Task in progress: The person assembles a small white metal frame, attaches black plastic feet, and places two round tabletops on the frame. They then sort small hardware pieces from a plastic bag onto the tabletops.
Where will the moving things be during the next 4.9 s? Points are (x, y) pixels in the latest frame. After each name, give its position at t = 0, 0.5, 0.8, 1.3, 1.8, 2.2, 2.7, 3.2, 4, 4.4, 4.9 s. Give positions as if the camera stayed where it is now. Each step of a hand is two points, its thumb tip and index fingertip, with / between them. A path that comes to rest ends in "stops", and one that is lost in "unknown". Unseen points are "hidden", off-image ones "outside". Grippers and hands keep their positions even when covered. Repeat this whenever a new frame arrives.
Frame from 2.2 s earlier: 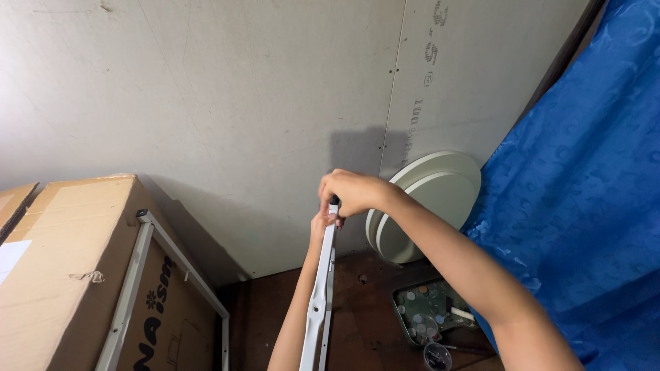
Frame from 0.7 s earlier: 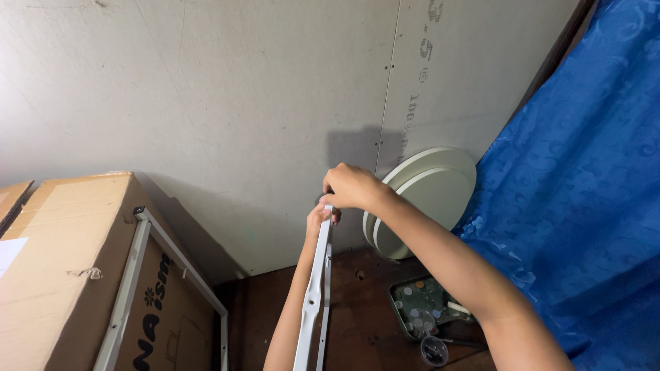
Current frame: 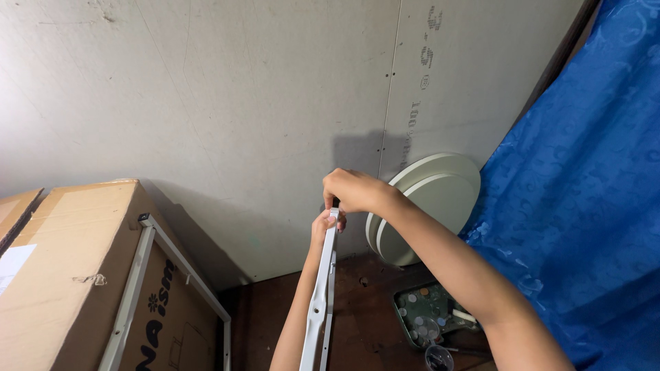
white rectangular metal frame: (321, 311) (320, 311) (320, 313) (322, 314) (322, 314) (324, 314) (321, 316) (321, 316) (319, 313) (321, 312) (333, 325)
small black plastic foot: (336, 202) (336, 203) hidden hidden hidden (341, 202) (340, 204) (340, 197) (338, 185) (352, 225) (367, 268)
left hand: (331, 218)/(342, 216) (331, 218)/(343, 217) (332, 217)/(342, 220) (333, 217)/(344, 219) (333, 216)/(343, 218) (335, 217)/(348, 216) (332, 219)/(346, 217) (332, 220)/(346, 217) (329, 219)/(343, 216) (333, 218)/(347, 210) (331, 265)/(345, 253)
right hand: (343, 212)/(330, 203) (346, 215)/(334, 207) (333, 211)/(335, 198) (333, 209)/(335, 198) (333, 206)/(331, 191) (349, 207)/(334, 203) (348, 207)/(336, 206) (337, 205)/(340, 201) (337, 192)/(330, 190) (357, 212)/(353, 205) (359, 265)/(360, 257)

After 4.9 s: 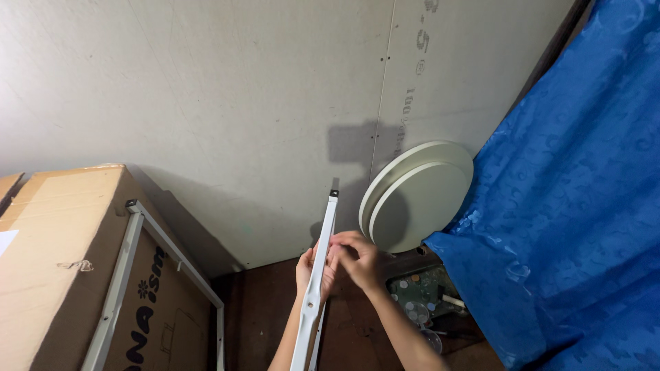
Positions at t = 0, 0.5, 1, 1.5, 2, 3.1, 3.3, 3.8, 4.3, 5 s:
white rectangular metal frame: (312, 306) (317, 294) (333, 300) (317, 311) (308, 317) (250, 349) (227, 353) (207, 349) (234, 354) (280, 358)
small black plastic foot: (346, 249) (360, 283) (402, 305) (440, 326) (444, 325) hidden hidden hidden hidden hidden
left hand: (309, 248)/(324, 235) (348, 271)/(367, 268) (317, 294)/(342, 272) (276, 294)/(311, 266) (254, 298)/(289, 275) (208, 309)/(244, 279) (180, 324)/(216, 288) (159, 316)/(192, 281) (189, 331)/(227, 288) outside/(268, 347)
right hand: (337, 247)/(338, 239) (365, 269)/(350, 261) (424, 312)/(420, 311) (436, 326)/(434, 319) (441, 326)/(439, 317) (336, 361)/(330, 356) (332, 362)/(326, 357) (329, 354)/(323, 349) (339, 293)/(332, 282) (303, 249)/(301, 243)

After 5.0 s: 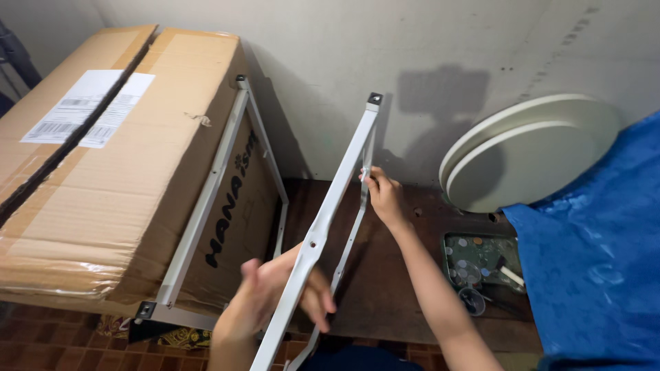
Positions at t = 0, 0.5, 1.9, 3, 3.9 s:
white rectangular metal frame: (325, 258) (292, 199) (254, 211) (261, 234) (275, 227)
left hand: (247, 260)/(329, 241) (274, 338)/(225, 320) (255, 311)/(209, 308) (231, 318)/(199, 320) (242, 325)/(213, 326)
right hand: (367, 177)/(366, 171) (317, 143)/(316, 140) (276, 149)/(277, 127) (288, 164)/(287, 130) (297, 151)/(297, 144)

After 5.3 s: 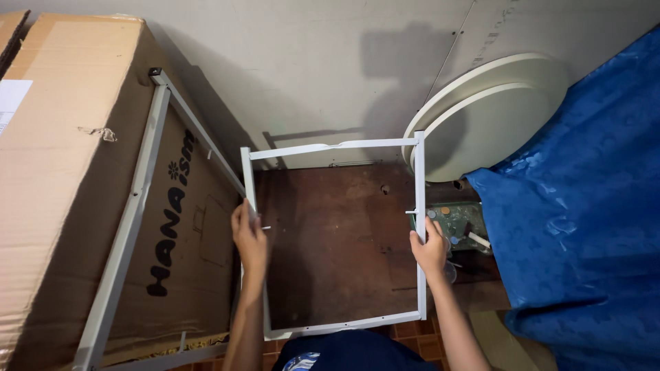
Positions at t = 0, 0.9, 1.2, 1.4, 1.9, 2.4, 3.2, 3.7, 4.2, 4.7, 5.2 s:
white rectangular metal frame: (180, 237) (180, 237) (180, 237) (180, 237) (180, 237) (180, 237) (198, 243) (207, 246) (281, 217) (335, 238) (338, 249)
left hand: (255, 217)/(245, 199) (272, 216)/(268, 199) (273, 214)/(270, 202) (274, 212)/(273, 203) (272, 219)/(262, 206) (219, 296)/(216, 291) outside/(157, 366) outside outside/(190, 343) (239, 263)/(226, 245) (261, 241)/(247, 231)
right hand: (414, 231)/(422, 219) (392, 228)/(398, 210) (392, 226)/(398, 208) (392, 225)/(398, 208) (385, 223)/(400, 199) (331, 212)/(325, 192) (214, 174)/(206, 150) (224, 174)/(217, 155) (337, 146)/(336, 126) (430, 206)/(428, 206) (412, 223)/(419, 210)

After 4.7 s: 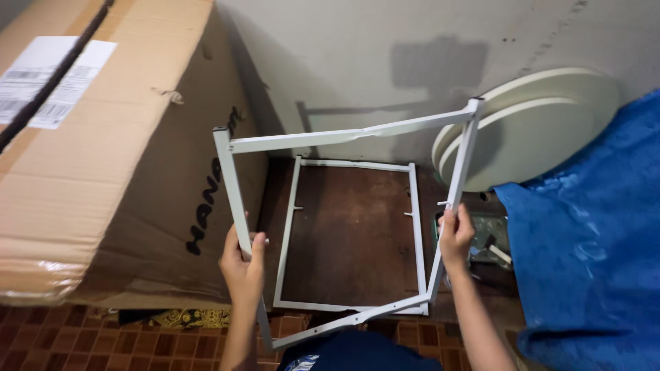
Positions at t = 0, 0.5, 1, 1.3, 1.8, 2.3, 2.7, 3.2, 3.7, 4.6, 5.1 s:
white rectangular metal frame: (351, 227) (349, 241) (339, 234) (330, 232) (327, 231) (335, 231) (348, 233) (350, 232) (349, 231) (361, 219) (361, 219)
left hand: (259, 233)/(247, 215) (276, 220)/(264, 208) (275, 214)/(266, 195) (269, 221)/(268, 191) (266, 222)/(267, 193) (273, 222)/(279, 193) (281, 217)/(290, 197) (291, 219)/(285, 195) (294, 221)/(286, 193) (366, 206)/(354, 183) (447, 185)/(433, 161)
right hand: (449, 211)/(445, 211) (426, 226)/(434, 215) (403, 223)/(412, 207) (388, 223)/(398, 208) (383, 222)/(395, 206) (394, 230)/(405, 209) (406, 231)/(413, 215) (410, 236)/(417, 213) (404, 242)/(422, 217) (478, 246)/(492, 231) (516, 197)/(532, 184)

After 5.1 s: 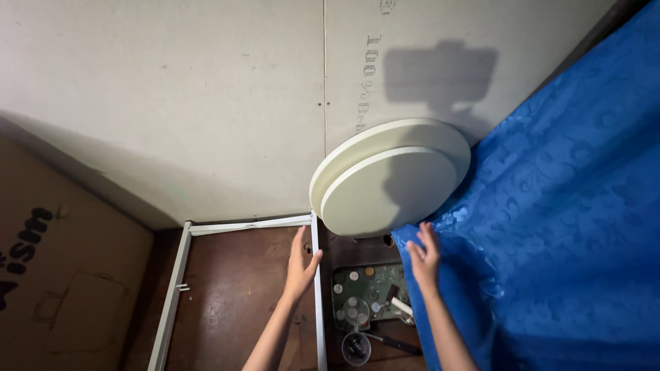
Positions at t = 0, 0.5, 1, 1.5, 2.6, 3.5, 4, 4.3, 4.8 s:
smaller round white tabletop: (389, 192) (390, 192) (399, 201) (356, 241) (252, 301) (252, 284) (247, 285) stops
left hand: (321, 253)/(302, 227) (319, 213)/(327, 210) (332, 221)/(330, 219) (262, 273)/(268, 273) (193, 327)/(187, 324) (195, 307)/(194, 301) (199, 315)/(188, 314) (223, 306)/(198, 287) (228, 286)/(209, 264)
right hand: (410, 243)/(425, 224) (448, 200)/(457, 193) (451, 208)/(463, 198) (434, 243)/(448, 234) (306, 259)/(313, 253) (299, 246)/(307, 239) (265, 284)/(271, 256) stops

